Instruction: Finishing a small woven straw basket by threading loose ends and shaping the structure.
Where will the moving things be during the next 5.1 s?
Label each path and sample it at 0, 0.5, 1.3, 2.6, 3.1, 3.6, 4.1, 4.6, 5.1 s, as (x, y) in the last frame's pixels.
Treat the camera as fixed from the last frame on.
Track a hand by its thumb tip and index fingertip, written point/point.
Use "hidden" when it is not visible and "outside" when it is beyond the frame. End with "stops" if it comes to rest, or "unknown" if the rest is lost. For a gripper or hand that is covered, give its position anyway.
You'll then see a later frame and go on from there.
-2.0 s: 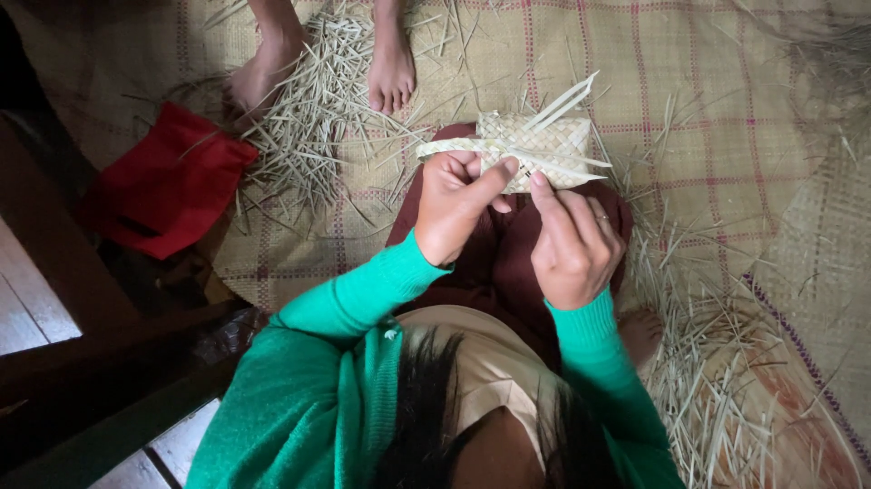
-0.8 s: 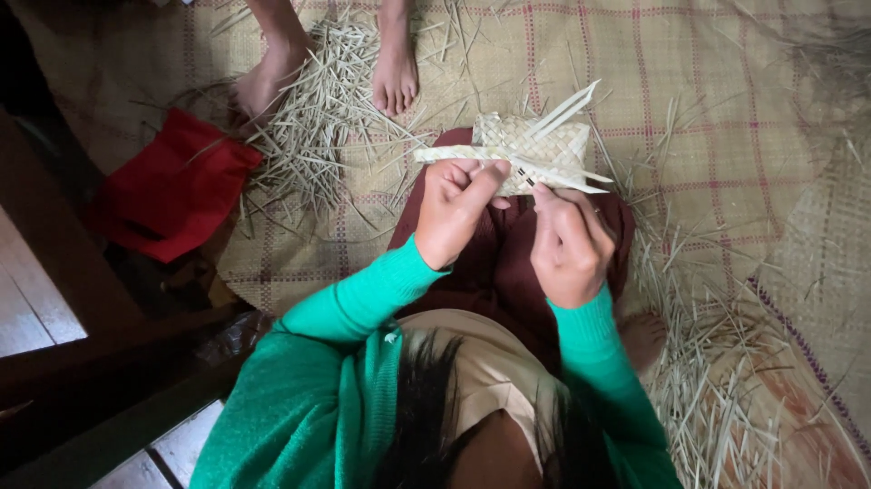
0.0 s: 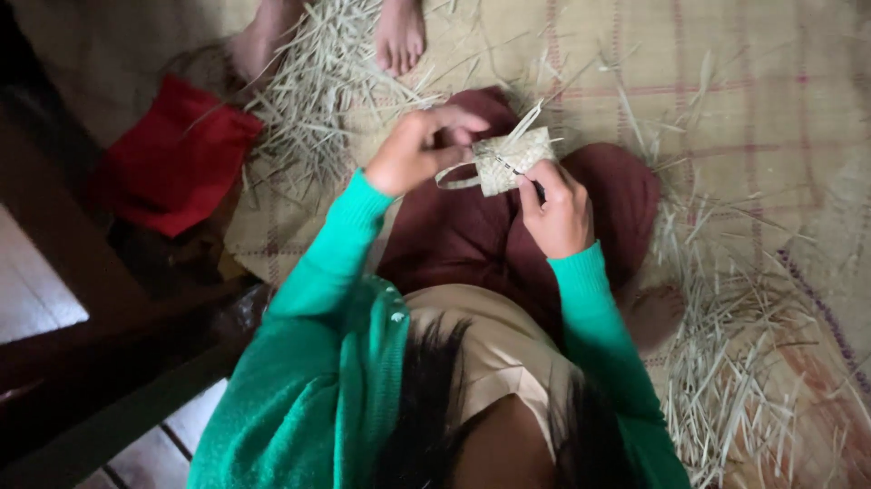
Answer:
small woven straw basket: (513, 160) (499, 176) stops
thin black-handled weaving tool: (520, 174) (501, 185) stops
left hand: (467, 154)/(480, 126) (476, 179)/(482, 168) (476, 175)/(490, 166) (487, 175)/(492, 173) (479, 185)/(476, 177) stops
right hand: (518, 176)/(527, 179) (502, 191)/(513, 192) (506, 191)/(506, 184) (505, 195)/(506, 187) (503, 193)/(509, 187) (503, 195)/(511, 194) (509, 190)/(508, 186) stops

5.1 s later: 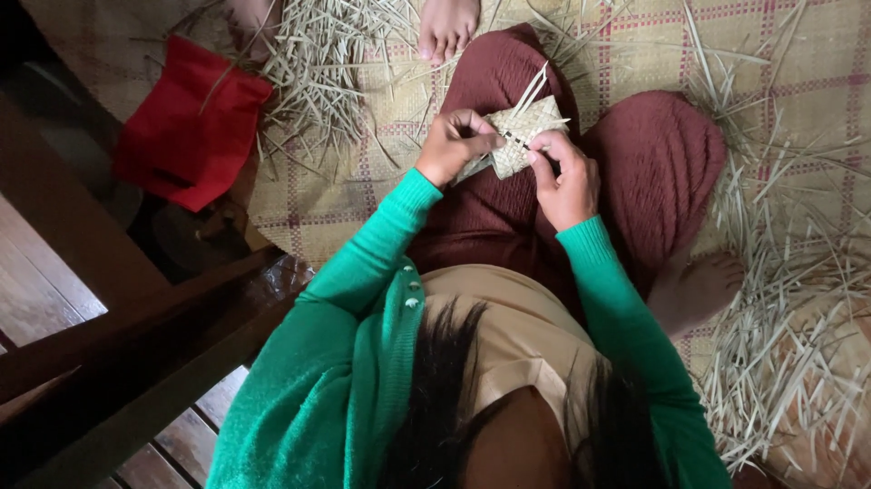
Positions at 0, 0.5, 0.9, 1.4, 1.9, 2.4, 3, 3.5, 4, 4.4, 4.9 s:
left hand: (502, 143)/(494, 137) (502, 142)/(496, 138) (504, 142)/(497, 141) (505, 138)/(497, 140) (510, 142)/(498, 137) (502, 142)/(500, 136) (511, 143)/(502, 138) (516, 148)/(487, 98) (511, 142)/(486, 103) (506, 138)/(511, 109) (495, 139)/(500, 112)

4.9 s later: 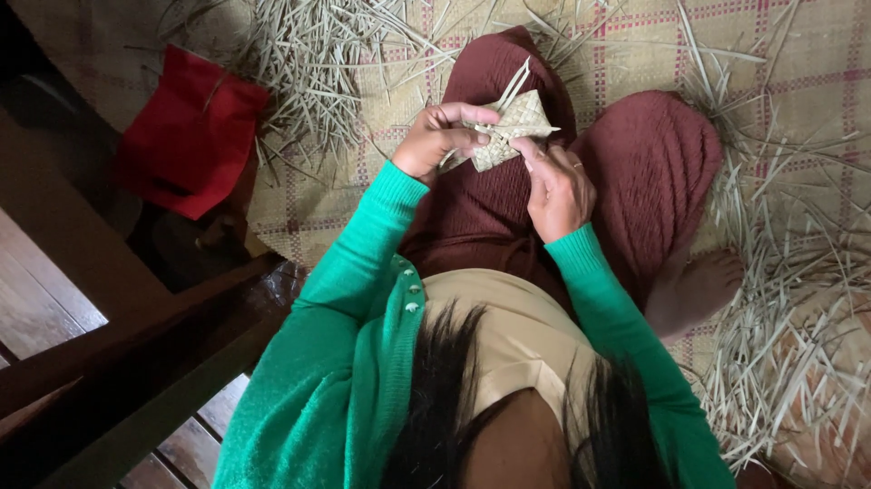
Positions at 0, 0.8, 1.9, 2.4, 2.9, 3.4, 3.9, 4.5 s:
small woven straw basket: (508, 129) (495, 106) (504, 100) (513, 100) (523, 87) (550, 102) (550, 111) (557, 120)
thin black-handled weaving tool: (512, 141) (513, 148) (505, 149) (502, 159) (518, 171) (596, 168) (598, 161) (625, 204)
left hand: (489, 141)/(493, 113) (460, 119)/(439, 50) (493, 115)/(464, 136) (484, 105)/(466, 132) (486, 89)/(478, 119) (521, 119)/(513, 140) (531, 115)/(512, 138) (537, 126)/(526, 144)
right hand: (530, 164)/(511, 143) (554, 186)/(520, 149) (546, 186)/(508, 155) (539, 187)/(502, 162) (545, 203)/(517, 168) (560, 157)/(567, 167) (558, 147)/(548, 140) (579, 170)/(584, 165)

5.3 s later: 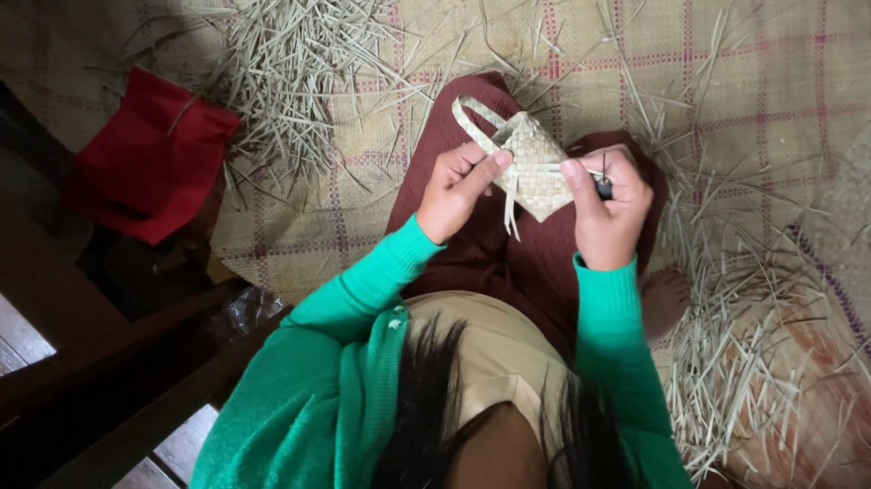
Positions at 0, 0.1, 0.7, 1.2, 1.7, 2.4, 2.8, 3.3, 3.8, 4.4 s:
small woven straw basket: (533, 164) (532, 167) (521, 152) (516, 149) (528, 142) (534, 140) (533, 141) (541, 161) (541, 170) (539, 171)
thin black-handled weaving tool: (603, 182) (599, 185) (557, 188) (522, 199) (532, 214) (533, 214) (529, 220) (605, 199) (588, 192) (587, 199)
left hand: (508, 157)/(503, 179) (514, 148)/(507, 174) (517, 157)/(500, 177) (503, 149)/(488, 174) (520, 150)/(493, 175) (527, 169)/(500, 160) (511, 163)/(498, 162) (522, 190)/(524, 178) (524, 178)/(531, 173) (523, 184)/(525, 178)
right hand: (565, 164)/(574, 172) (564, 165)/(570, 175) (532, 174)/(535, 189) (506, 182)/(515, 188) (505, 190)/(513, 196) (516, 189)/(519, 194) (520, 195)/(519, 206) (590, 161)/(576, 154) (567, 179)/(570, 185) (569, 190)/(570, 199)

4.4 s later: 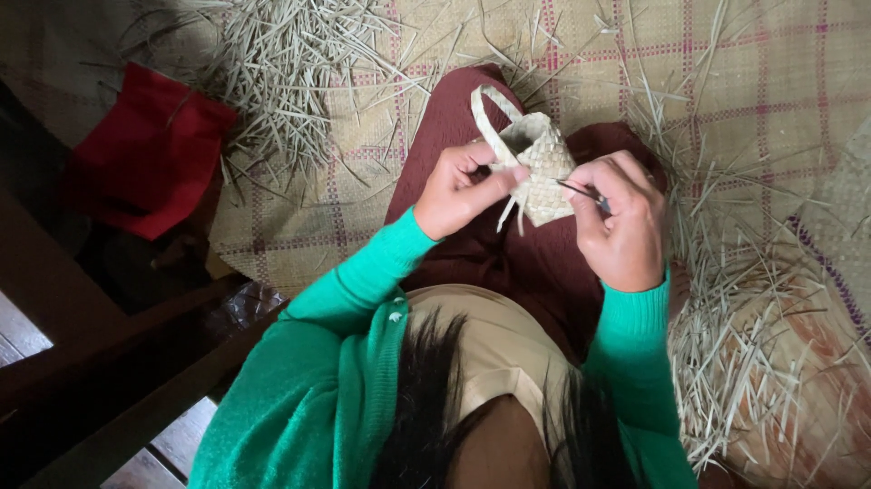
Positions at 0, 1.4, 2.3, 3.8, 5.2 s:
small woven straw basket: (540, 167) (520, 131) (517, 119) (521, 122) (500, 159)
thin black-handled weaving tool: (589, 196) (528, 210) (521, 155) (525, 148) (510, 173)
left hand: (524, 180)/(527, 174) (524, 140)/(498, 154) (502, 143)/(484, 127) (511, 155)/(500, 155) (470, 188)/(481, 179)
right hand: (571, 186)/(572, 195) (488, 200)/(519, 178) (553, 181)/(523, 155) (553, 175)/(525, 151) (521, 186)/(516, 176)

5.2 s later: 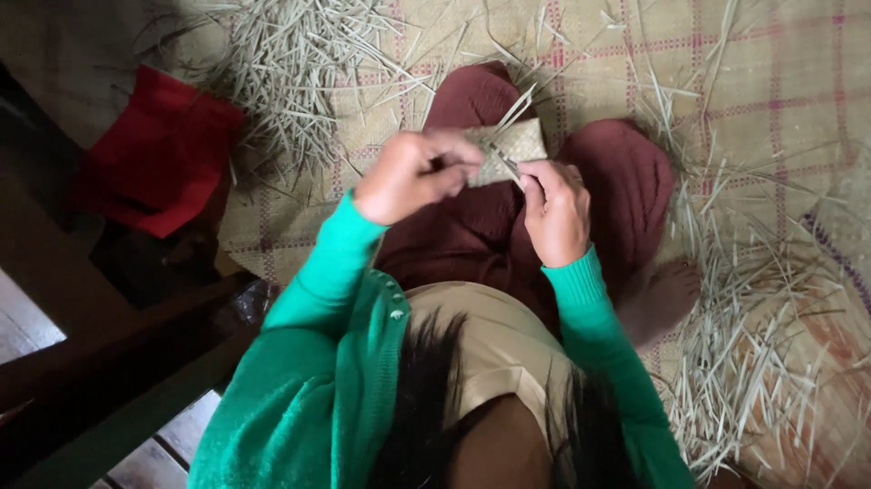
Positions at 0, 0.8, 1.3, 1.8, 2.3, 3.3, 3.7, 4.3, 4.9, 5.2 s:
small woven straw basket: (502, 151) (488, 161) stops
thin black-handled weaving tool: (513, 166) (506, 180) (498, 173) stops
left hand: (471, 180)/(483, 171) (493, 172)/(499, 165) (471, 159)/(470, 152) (469, 172)/(474, 166) (471, 171)/(473, 164) (469, 156)/(472, 152) (470, 153)/(475, 152) (467, 155)/(472, 154) (471, 153)/(475, 149) (474, 154)/(475, 146)
right hand: (524, 179)/(519, 169) (511, 187)/(502, 176) (508, 185)/(503, 176) stops

